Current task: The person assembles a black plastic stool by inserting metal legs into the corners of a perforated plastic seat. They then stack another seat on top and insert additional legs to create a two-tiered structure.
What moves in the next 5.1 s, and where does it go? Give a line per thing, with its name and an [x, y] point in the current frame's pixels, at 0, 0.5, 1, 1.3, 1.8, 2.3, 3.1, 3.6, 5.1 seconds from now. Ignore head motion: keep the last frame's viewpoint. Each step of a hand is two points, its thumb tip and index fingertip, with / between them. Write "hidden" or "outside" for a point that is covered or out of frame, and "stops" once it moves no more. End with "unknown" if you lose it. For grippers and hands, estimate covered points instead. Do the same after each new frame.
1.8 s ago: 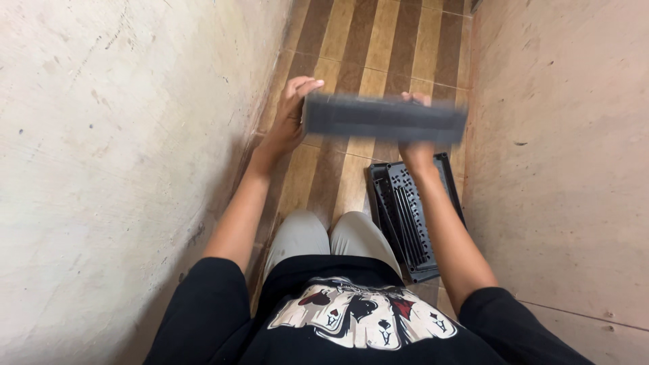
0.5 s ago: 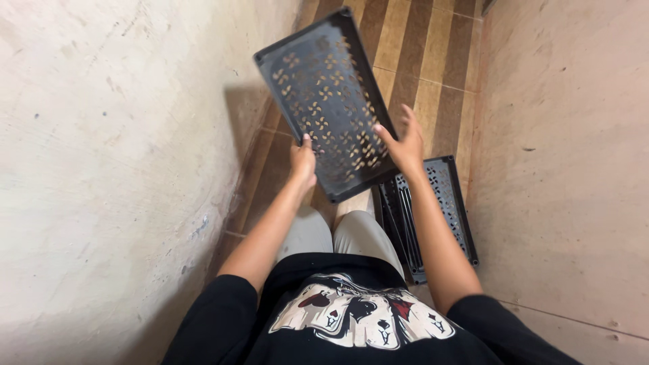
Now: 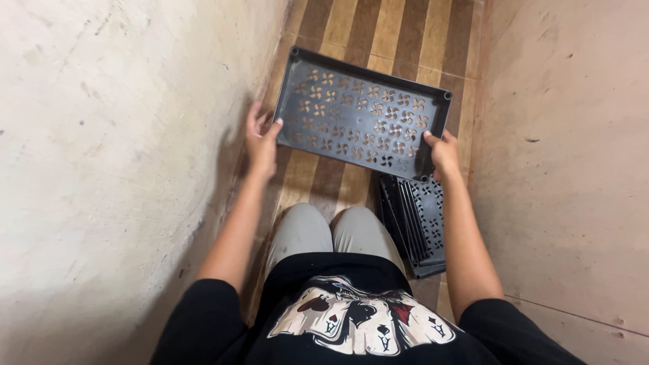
black perforated plastic tray: [362, 114] [342, 147] [336, 179] [325, 181] [307, 215] [308, 220] [315, 233] stops
black tube leg: hidden hidden hidden hidden hidden hidden hidden [409, 234] [376, 234]
left hand: [280, 124]/[258, 109] [272, 161]/[272, 149] [257, 193]/[256, 176] [255, 192]/[252, 172] [252, 226]/[250, 210] [255, 225]/[254, 211] [349, 223]/[340, 202] [400, 256]/[400, 240] [365, 228]/[370, 217]
right hand: [426, 134]/[425, 132] [406, 158]/[408, 150] [409, 182]/[408, 171] [391, 182]/[392, 174] [360, 215]/[363, 205] [354, 228]/[355, 217] [369, 230]/[376, 223] [411, 240]/[421, 237] [376, 250]/[374, 240]

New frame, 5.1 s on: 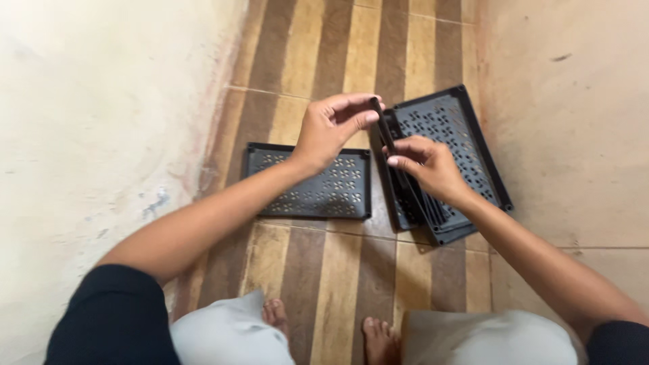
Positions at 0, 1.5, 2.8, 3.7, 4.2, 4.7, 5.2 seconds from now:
black tube leg: [386, 137] [328, 127] [274, 142] [249, 140] [250, 128] [246, 134] [247, 129]
left hand: [369, 116]/[374, 101] [261, 124]/[269, 130] [252, 154]/[249, 148] stops
right hand: [390, 162]/[385, 152] [369, 127]/[378, 108] [256, 145]/[258, 139] [249, 144]/[246, 142] [251, 140]/[247, 133] [247, 147]/[244, 131] [248, 139]/[245, 130]

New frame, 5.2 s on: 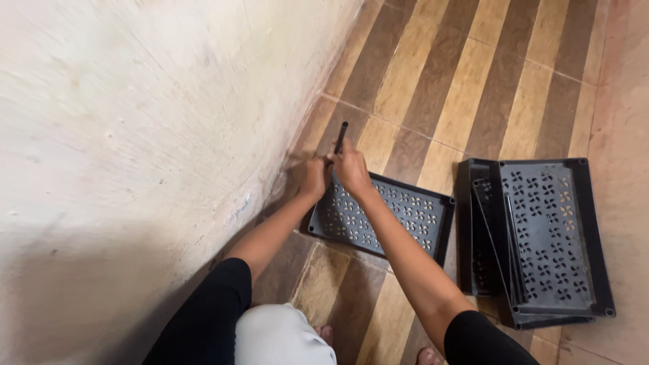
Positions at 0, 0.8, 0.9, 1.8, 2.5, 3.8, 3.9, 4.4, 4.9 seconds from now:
black tube leg: hidden hidden hidden [502, 242] [496, 253] [507, 208] [506, 210] [528, 192] [511, 193]
left hand: [331, 164]/[330, 162] [393, 202]/[382, 192] [433, 228]/[431, 216] [505, 265]/[513, 255] [499, 259]/[515, 252] [430, 195]/[436, 195] [431, 195]/[434, 197] [462, 200]/[462, 207] [448, 185]/[450, 183]
right hand: [337, 153]/[336, 144] [398, 182]/[413, 165] [444, 204]/[457, 193] [507, 268]/[513, 264] [493, 266]/[502, 263] [485, 206]/[495, 202] [488, 206]/[499, 202] [505, 191]/[512, 185] [492, 191]/[502, 186]

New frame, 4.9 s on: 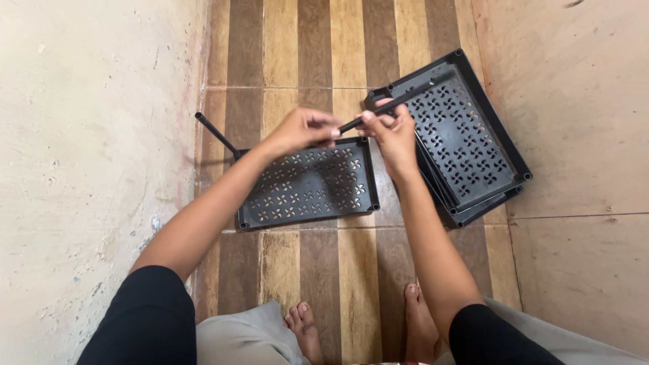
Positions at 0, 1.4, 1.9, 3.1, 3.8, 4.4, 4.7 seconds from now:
black tube leg: [385, 107] [380, 113] [400, 115] [376, 115] [370, 102] stops
black tube leg: hidden hidden hidden hidden [422, 139] [427, 148] [476, 102]
left hand: [332, 127]/[337, 123] [395, 102]/[397, 84] [351, 142]/[360, 125] [355, 143]/[363, 133] [420, 166]/[426, 145] [413, 165]/[418, 148] [416, 155]/[420, 131]
right hand: [368, 114]/[378, 104] [365, 136]/[369, 125] [373, 131]/[377, 124] [366, 131]/[369, 121] [427, 156]/[433, 150] [428, 158]/[430, 153] [456, 120]/[468, 116]

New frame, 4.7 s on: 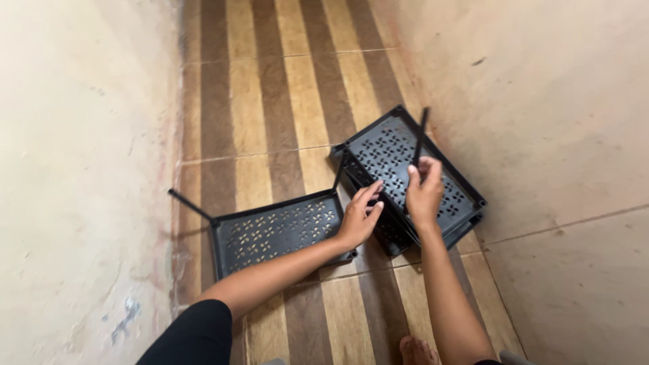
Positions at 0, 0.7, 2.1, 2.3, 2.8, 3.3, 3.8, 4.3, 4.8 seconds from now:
black tube leg: [418, 154] [211, 204] [208, 250] [207, 251] [210, 251] [217, 251] [215, 264] [208, 280] [215, 273]
left hand: [381, 204]/[381, 181] [236, 239]/[232, 226] [221, 279]/[213, 278] [221, 279]/[214, 274] [227, 281]/[222, 275] [225, 285]/[222, 276] [219, 288]/[223, 278] stops
right hand: [411, 167]/[421, 162] [225, 218]/[224, 197] [208, 260]/[209, 248] [207, 264]/[209, 250] [212, 267]/[211, 255] [217, 269]/[217, 257] [216, 278]/[210, 269] [219, 281]/[212, 277] [228, 283]/[219, 273]

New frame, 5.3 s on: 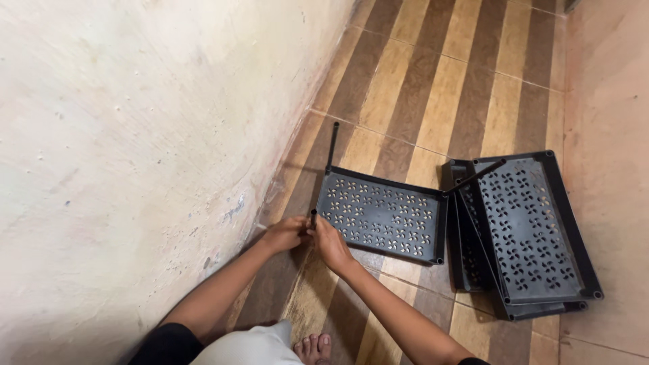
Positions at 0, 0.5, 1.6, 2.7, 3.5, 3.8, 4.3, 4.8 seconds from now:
black tube leg: [313, 219] [317, 197] stops
black tube leg: hidden hidden [489, 236] [487, 248] [465, 210] [462, 225] [477, 241] [481, 247]
left hand: [310, 237]/[314, 230] [314, 215]/[316, 210] [476, 276]/[495, 249] [471, 274]/[482, 247] [424, 243]/[423, 243] [412, 259]/[416, 251] [433, 261]/[437, 259] [437, 260]/[438, 258]
right hand: [314, 232]/[311, 217] [319, 209]/[319, 194] [495, 252]/[503, 247] [493, 253]/[495, 248] [436, 233]/[443, 225] [433, 242]/[441, 237] [446, 252]/[454, 248] [453, 255]/[460, 252]

